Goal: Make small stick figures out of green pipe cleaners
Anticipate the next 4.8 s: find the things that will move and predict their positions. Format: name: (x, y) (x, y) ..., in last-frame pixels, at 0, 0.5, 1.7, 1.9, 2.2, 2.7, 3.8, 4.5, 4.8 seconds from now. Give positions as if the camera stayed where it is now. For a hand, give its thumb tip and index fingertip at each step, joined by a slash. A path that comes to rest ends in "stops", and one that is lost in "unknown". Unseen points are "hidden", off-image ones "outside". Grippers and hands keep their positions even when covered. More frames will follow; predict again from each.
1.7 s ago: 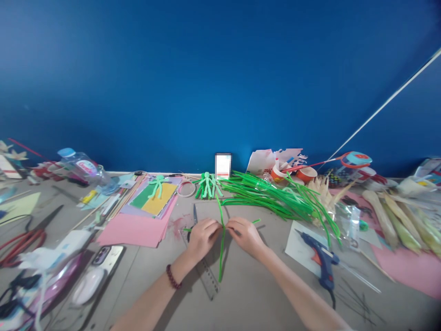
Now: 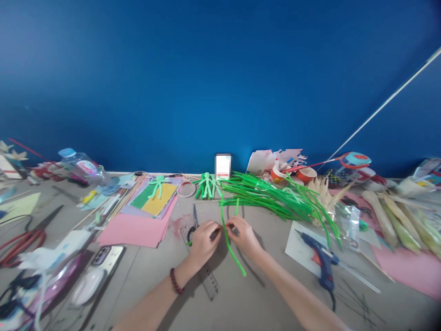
left hand: (221, 229)/(223, 232) (225, 229)/(222, 232) (221, 229)/(223, 231) (220, 228)/(223, 231) (219, 226)/(222, 226) (218, 227)/(224, 223) (222, 229)/(229, 222) (223, 234)/(226, 225) (221, 234)/(225, 228)

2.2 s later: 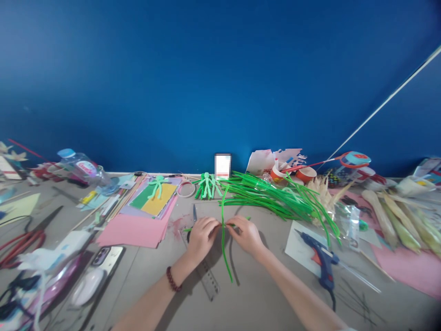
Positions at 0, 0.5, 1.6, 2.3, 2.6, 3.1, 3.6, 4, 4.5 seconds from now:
twisted green pipe cleaner bundle: (223, 225) (223, 227) (220, 227) (218, 231) (216, 231) (215, 230) (216, 229) (218, 226) (221, 226)
left hand: (218, 226)/(221, 226) (218, 227)/(224, 223) (222, 229)/(228, 222) (223, 234)/(226, 225) (220, 234)/(224, 228) (214, 229)/(220, 223) (213, 223)/(211, 228) (220, 230)/(218, 232) (224, 228)/(223, 241)
right hand: (230, 226)/(226, 227) (225, 228)/(225, 230) (226, 229)/(228, 234) (228, 230)/(224, 232) (232, 231)/(221, 232) (237, 231)/(226, 232) (235, 229)/(233, 231) (240, 219)/(238, 224) (235, 224)/(232, 209)

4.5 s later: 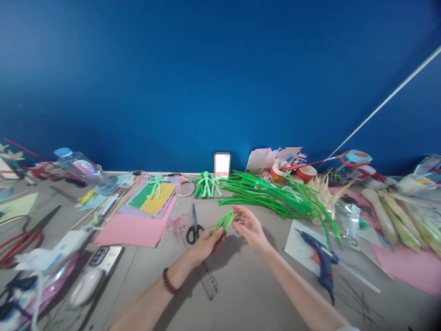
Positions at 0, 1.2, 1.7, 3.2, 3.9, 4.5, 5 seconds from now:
twisted green pipe cleaner bundle: (220, 225) (232, 230) (233, 229) (231, 229) (225, 228) (228, 232) (226, 228)
left hand: (223, 227)/(222, 241) (228, 233)/(227, 250) (230, 235)/(230, 250) (232, 228)/(232, 238) (229, 229)/(233, 232) (228, 231)/(232, 244) (227, 228)/(226, 238)
right hand: (234, 223)/(232, 208) (243, 219)/(235, 210) (244, 217)/(236, 212) (238, 221)/(230, 218) (233, 226)/(225, 220) (228, 227)/(226, 231) (228, 225)/(223, 225)

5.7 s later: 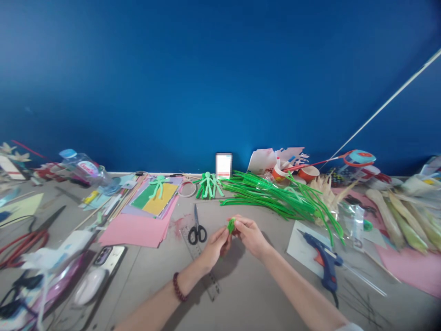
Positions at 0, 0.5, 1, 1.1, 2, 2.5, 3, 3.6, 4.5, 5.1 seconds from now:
left hand: (229, 229)/(227, 241) (229, 233)/(227, 247) (231, 231)/(233, 239) (231, 230)/(233, 237) (228, 229)/(226, 231) (228, 232)/(227, 238) (231, 230)/(232, 239) (229, 230)/(226, 242) (230, 228)/(228, 237) (233, 226)/(230, 235)
right hand: (234, 223)/(230, 227) (234, 229)/(233, 231) (240, 220)/(236, 221) (241, 221)/(235, 218) (236, 219)/(233, 219) (238, 217)/(236, 218) (231, 224)/(229, 225) (230, 228)/(228, 230) (232, 220)/(227, 221) (235, 216)/(230, 220)

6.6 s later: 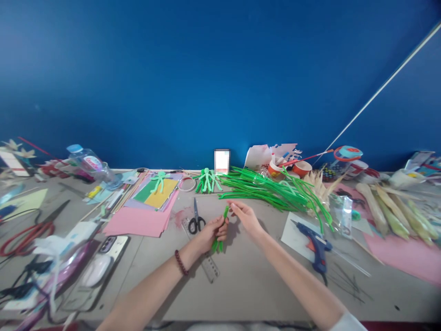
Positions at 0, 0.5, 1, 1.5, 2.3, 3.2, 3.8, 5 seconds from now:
twisted green pipe cleaner bundle: (222, 225) (219, 226) (219, 225) (218, 224) (221, 226) (221, 227) (221, 226) (219, 209)
single green pipe cleaner: hidden hidden hidden (255, 187) (260, 172) (281, 167) (272, 206) (244, 202)
left hand: (226, 218)/(227, 224) (220, 215)/(222, 217) (220, 215)/(222, 217) (221, 215)/(222, 217) (224, 216)/(226, 220) (225, 217)/(228, 223) (225, 217)/(228, 223) (224, 200)/(222, 205)
right hand: (232, 205)/(228, 204) (236, 195)/(230, 191) (237, 189)/(235, 186) (239, 183)/(237, 184) (265, 144)/(266, 145) (269, 146)/(268, 146) (255, 205)/(257, 197) (227, 200)/(225, 205)

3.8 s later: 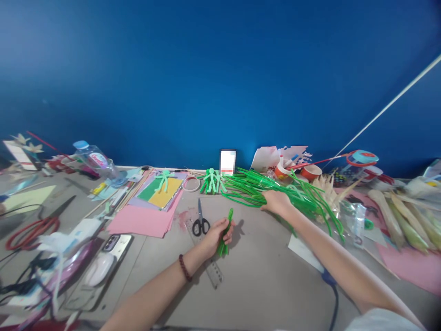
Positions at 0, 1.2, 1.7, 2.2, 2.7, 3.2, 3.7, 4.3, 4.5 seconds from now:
twisted green pipe cleaner bundle: (227, 230) (226, 213) (229, 210) (231, 212) (231, 212) (228, 210) (230, 215) (229, 211) (229, 209)
single green pipe cleaner: (279, 211) (251, 206) (251, 199) (249, 202) (248, 205) (246, 204) (247, 209) (246, 203) (244, 202)
left hand: (231, 220)/(234, 226) (231, 203)/(228, 208) (235, 202)/(232, 204) (233, 201)/(234, 203) (232, 201)/(231, 200) (233, 201)/(231, 202) (234, 210)/(234, 213) (235, 206)/(231, 205) (236, 206)/(233, 199)
right hand: (260, 208)/(263, 200) (234, 203)/(231, 208) (239, 199)/(236, 199) (237, 202)/(237, 203) (238, 202)/(235, 203) (236, 203)/(234, 200) (237, 210)/(229, 204) (235, 203)/(234, 203) (235, 201)/(233, 202)

